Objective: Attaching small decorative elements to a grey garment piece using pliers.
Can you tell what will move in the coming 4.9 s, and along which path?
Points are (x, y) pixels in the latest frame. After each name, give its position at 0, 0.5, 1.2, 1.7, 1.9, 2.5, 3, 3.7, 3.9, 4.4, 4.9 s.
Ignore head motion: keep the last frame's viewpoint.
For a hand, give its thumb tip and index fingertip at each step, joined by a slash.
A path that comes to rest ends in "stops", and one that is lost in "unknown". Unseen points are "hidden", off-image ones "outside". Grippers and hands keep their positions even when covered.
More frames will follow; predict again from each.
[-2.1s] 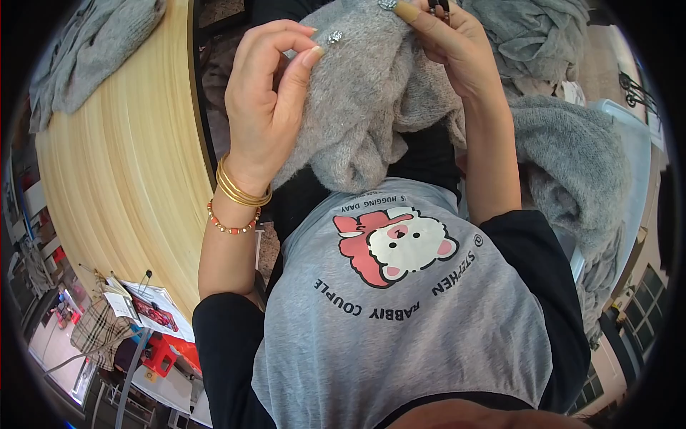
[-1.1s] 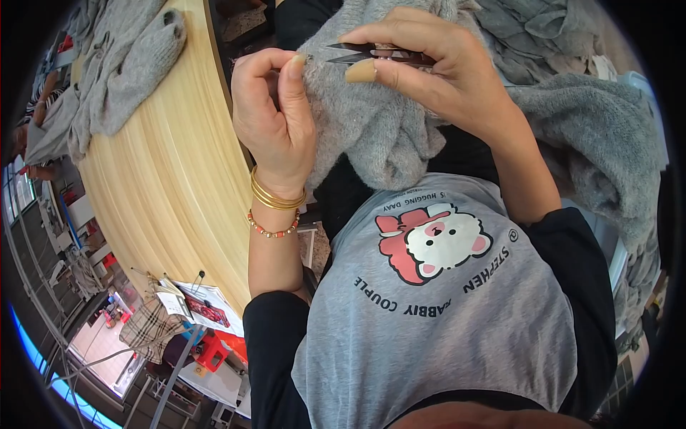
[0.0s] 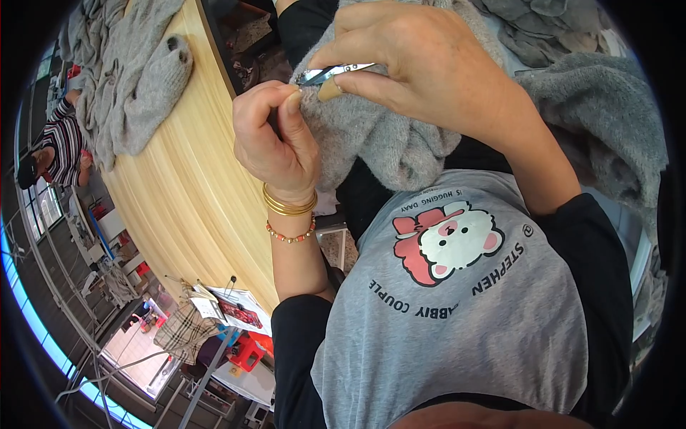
small metal thread snips: (336, 72) (355, 27) (408, 6) (411, 2) (413, 2) (410, 4) (411, 7) (413, 10) (413, 11) (396, 19) (349, 68)
grey knit cardigan with jeweled buttons: (384, 129) (373, 119) (383, 109) (386, 109) (389, 108) (383, 108) (392, 108) (386, 108) (384, 104) (382, 105) (376, 124)
left hand: (295, 91)/(278, 89) (259, 74)/(261, 68) (294, 69)/(315, 55) (343, 83)/(332, 68) (364, 89)/(347, 77) (327, 79)/(327, 73) (366, 92)/(342, 74) (341, 81)/(337, 72) (316, 76)/(317, 67) (291, 74)/(299, 66) (278, 78)/(287, 69)
right hand: (347, 81)/(341, 64) (324, 72)/(324, 51) (368, 11)/(374, 24) (379, 7)/(386, 19) (380, 7)/(386, 18) (378, 5)/(385, 20) (379, 4)/(393, 21) (382, 6)/(393, 23) (376, 13)/(389, 29) (369, 36)/(372, 18) (350, 90)/(334, 54)

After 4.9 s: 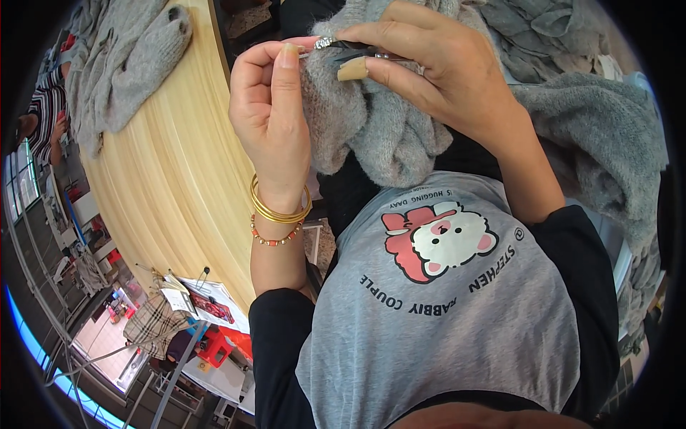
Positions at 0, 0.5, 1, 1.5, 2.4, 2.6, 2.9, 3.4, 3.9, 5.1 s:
small metal thread snips: (367, 50) (354, 45) (353, 43) (363, 42) (461, 21) (459, 21) (452, 21) (388, 58) (384, 70) (542, 66)
grey knit cardigan with jeweled buttons: (381, 113) (379, 113) (382, 114) (382, 112) (396, 94) (401, 94) (399, 95) (381, 110) (383, 118) (386, 30)
left hand: (286, 52)/(296, 46) (286, 53)/(290, 48) (291, 53)/(293, 46) (288, 52)/(294, 47) (324, 66)/(333, 57) (354, 89)/(347, 70) (355, 83)/(353, 73) (314, 65)/(323, 56) (319, 66)/(325, 59) outside
right hand: (363, 73)/(355, 34) (358, 60)/(352, 32) (357, 57)/(354, 30) (361, 55)/(354, 29) (438, 38)/(430, 24) (422, 34)/(427, 33) (435, 47)/(439, 44) (385, 76)/(371, 36) (380, 86)/(358, 54) (533, 71)/(529, 50)

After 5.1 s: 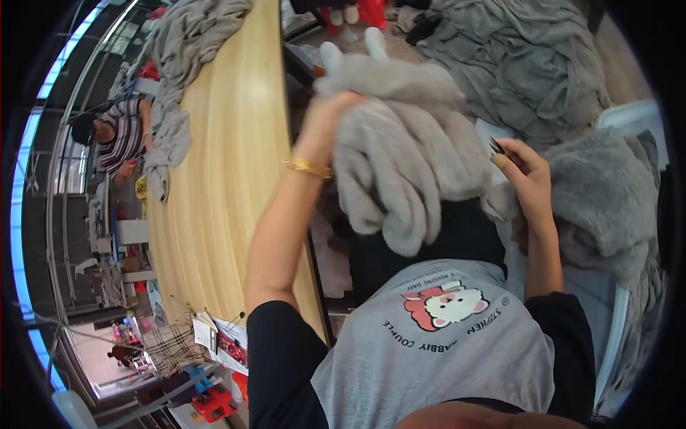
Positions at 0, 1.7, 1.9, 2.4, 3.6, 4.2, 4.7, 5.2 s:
small metal thread snips: (504, 152) (618, 172) (586, 149) (486, 145) (425, 197) (421, 191) (419, 205) (416, 215)
grey knit cardigan with jeweled buttons: (402, 145) hidden hidden (183, 194) stops
grey knit cardigan with jeweled buttons: (598, 198) (440, 162) (407, 162) (410, 174) (401, 191) (402, 197) (401, 198) (407, 193)
right hand: (496, 160)/(493, 143) (607, 177)/(608, 134) (616, 182)/(608, 134) (464, 152)/(463, 135) (411, 207)/(414, 193) (414, 205)/(409, 186) (419, 218)/(406, 191) (416, 227)/(408, 211)

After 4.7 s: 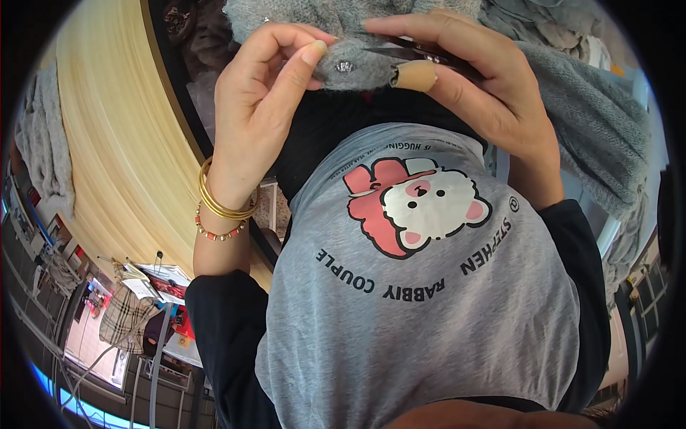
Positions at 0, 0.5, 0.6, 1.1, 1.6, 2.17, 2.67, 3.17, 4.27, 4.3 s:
small metal thread snips: (418, 53) (401, 68) (405, 66) (400, 69) (409, 68) (424, 51) (502, 22) outside (403, 33) (401, 40)
grey knit cardigan with jeweled buttons: (352, 38) (361, 33) (361, 33) (375, 34) (380, 34) (374, 37) (382, 31) (383, 25) (357, 24) (358, 21)
left hand: (316, 53)/(324, 45) (318, 46)/(322, 35) (319, 45)/(325, 34) (363, 43)/(361, 39) (360, 37)/(355, 36) (330, 9)/(345, 11) outside/(324, 9) (322, 21)/(327, 6) outside outside
right hand: (418, 77)/(388, 23) (404, 90)/(383, 58) (400, 84)/(380, 55) (407, 81)/(387, 61) (405, 85)/(386, 59) (409, 89)/(386, 58) (469, 51)/(463, 43) (469, 10)/(451, 6) (393, 62)/(375, 16) (390, 64)/(372, 18)

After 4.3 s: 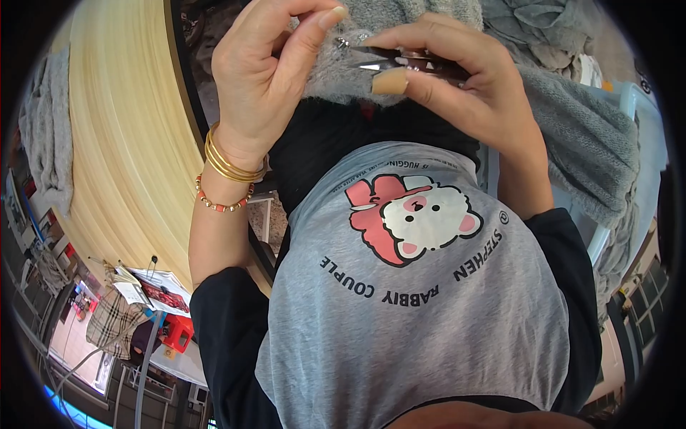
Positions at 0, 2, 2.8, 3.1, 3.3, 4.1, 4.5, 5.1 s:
small metal thread snips: (407, 62) (494, 15) (474, 19) (448, 16) (444, 18) (386, 39) stops
grey knit cardigan with jeweled buttons: (370, 43) (382, 47) (387, 49) (384, 46) (370, 44) (373, 62) (370, 67) (375, 64)
left hand: (331, 14)/(333, 13) outside/(351, 13) (324, 32)/(331, 22) (290, 20)/(309, 19) (302, 15)/(308, 7) (326, 8)/(325, 8) (294, 21)/(303, 19) (319, 3)/(323, 9)
right hand: (397, 84)/(383, 41) (474, 37)/(457, 22) (459, 39)/(440, 27) (414, 38)/(414, 22) (401, 23)/(407, 0) (386, 58)/(357, 37) (393, 90)/(362, 61) (384, 85)/(357, 47)

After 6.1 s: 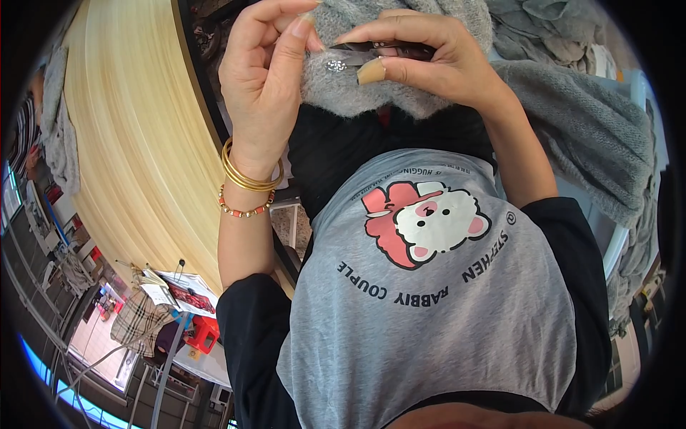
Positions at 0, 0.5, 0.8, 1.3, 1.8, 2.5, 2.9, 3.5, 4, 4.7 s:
small metal thread snips: (377, 51) (374, 57) (377, 49) (375, 58) (372, 69) (400, 75) (447, 146) (511, 100) (499, 111) (536, 195)
grey knit cardigan with jeweled buttons: (375, 80) (375, 83) (375, 82) (373, 85) (373, 87) (389, 26) (391, 13) outside hidden hidden
left hand: (309, 17)/outside (295, 21)/outside (310, 9)/outside (310, 13)/outside (301, 27)/outside (329, 21)/outside (416, 71)/(442, 17) unknown
right hand: (382, 86)/(352, 53) (373, 79)/(343, 48) (381, 80)/(351, 49) (375, 77)/(342, 46) (381, 93)/(345, 81) (387, 99)/(356, 83) (434, 192)/(396, 164) (502, 98)/(494, 103) (486, 112)/(476, 108) (517, 211)/(514, 198)

